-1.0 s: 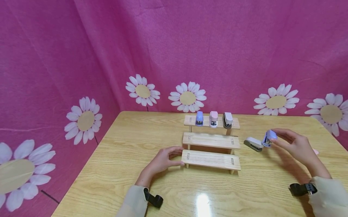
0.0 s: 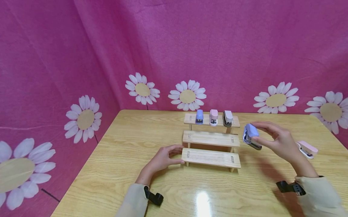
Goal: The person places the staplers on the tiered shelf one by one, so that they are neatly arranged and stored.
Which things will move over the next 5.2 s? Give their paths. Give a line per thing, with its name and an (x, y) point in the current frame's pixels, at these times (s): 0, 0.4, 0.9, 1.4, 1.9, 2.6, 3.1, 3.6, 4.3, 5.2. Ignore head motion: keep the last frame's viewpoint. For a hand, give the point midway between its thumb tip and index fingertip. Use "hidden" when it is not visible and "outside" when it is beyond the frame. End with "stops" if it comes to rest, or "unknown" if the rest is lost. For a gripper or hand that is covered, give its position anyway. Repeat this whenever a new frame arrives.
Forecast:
small blue stapler: (250, 134) (238, 135) (225, 135) (212, 136) (203, 135) (200, 136) stops
right hand: (252, 132) (240, 133) (227, 133) (214, 134) (205, 132) (200, 133) (199, 131) (199, 131) (204, 134) (240, 137)

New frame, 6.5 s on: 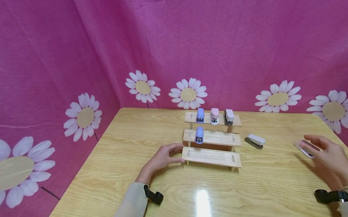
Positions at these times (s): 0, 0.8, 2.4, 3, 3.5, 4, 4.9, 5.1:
small pink stapler: (307, 149) (309, 150) (312, 154) (303, 148) (288, 141) (274, 138) (250, 138) (243, 138)
right hand: (298, 138) (301, 141) (309, 148) (298, 142) (285, 135) (272, 134) (249, 136) (243, 136)

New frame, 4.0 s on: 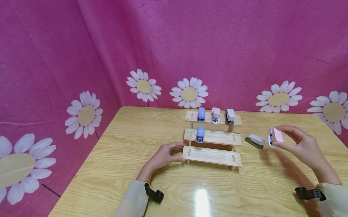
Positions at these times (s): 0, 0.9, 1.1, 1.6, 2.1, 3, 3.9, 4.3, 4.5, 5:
small pink stapler: (275, 137) (250, 137) (244, 137) (232, 138) (222, 137) (215, 137) stops
right hand: (273, 134) (250, 135) (244, 135) (232, 136) (222, 136) (215, 133) (217, 134) (231, 134) (240, 134) (253, 133)

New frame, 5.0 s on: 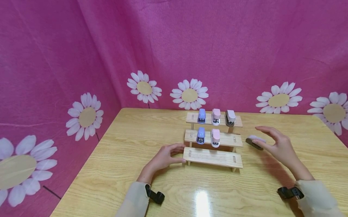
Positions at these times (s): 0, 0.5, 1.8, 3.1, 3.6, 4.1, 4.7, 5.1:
white and gray stapler: (256, 142) (256, 142) (257, 142) (258, 142) (261, 144) (260, 139) (253, 137) (247, 136)
right hand: (254, 133) (257, 136) (256, 140) (255, 140) (260, 142) (258, 137) (252, 135) (245, 136)

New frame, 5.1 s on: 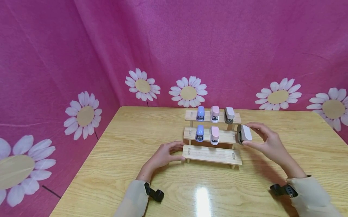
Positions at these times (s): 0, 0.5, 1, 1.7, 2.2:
white and gray stapler: (244, 134) (235, 135) (233, 135) (232, 136) hidden
right hand: (244, 133) (235, 134) (231, 134) (230, 134) unknown

